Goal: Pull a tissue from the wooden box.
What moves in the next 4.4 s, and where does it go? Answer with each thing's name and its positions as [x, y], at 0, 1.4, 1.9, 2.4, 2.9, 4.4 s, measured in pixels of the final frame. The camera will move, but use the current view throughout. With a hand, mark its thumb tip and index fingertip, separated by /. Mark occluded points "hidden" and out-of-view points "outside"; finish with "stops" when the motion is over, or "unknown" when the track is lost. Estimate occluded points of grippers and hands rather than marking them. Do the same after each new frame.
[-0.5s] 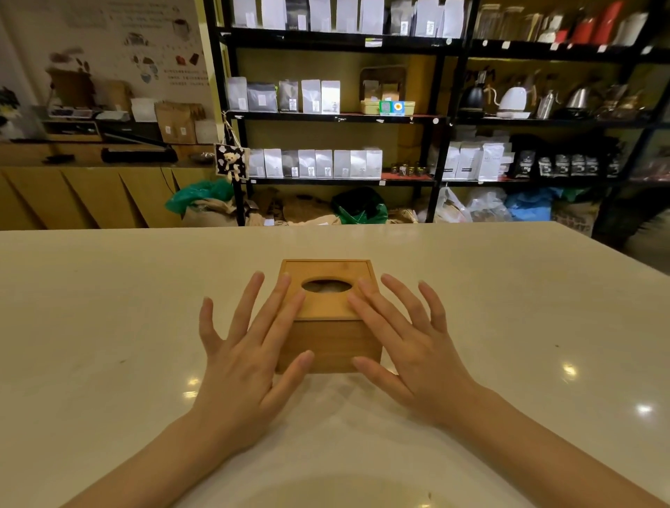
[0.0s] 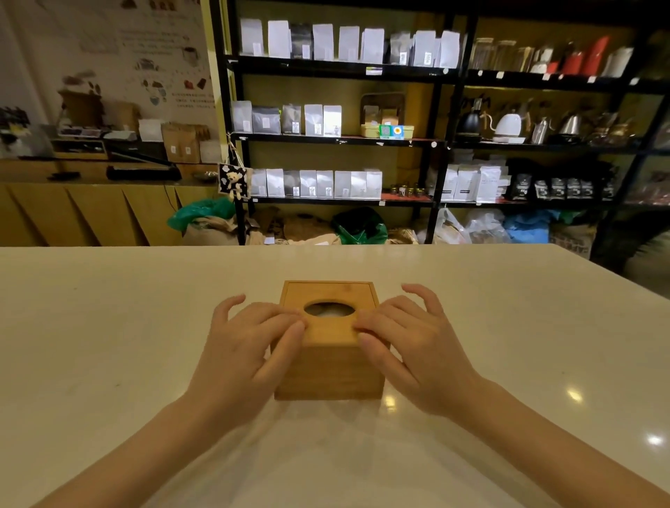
white tissue: hidden hidden hidden [331, 316] [331, 298] [333, 274]
left hand: [304, 320]/[314, 325] [320, 309]/[323, 267] [326, 317]/[327, 270] [324, 316]/[328, 271] [325, 318]/[331, 274] [320, 236]/[330, 244]
right hand: [359, 326]/[352, 331] [308, 310]/[308, 318] [311, 318]/[316, 326] [316, 310]/[312, 311] [326, 272]/[321, 280] [333, 275]/[335, 253]

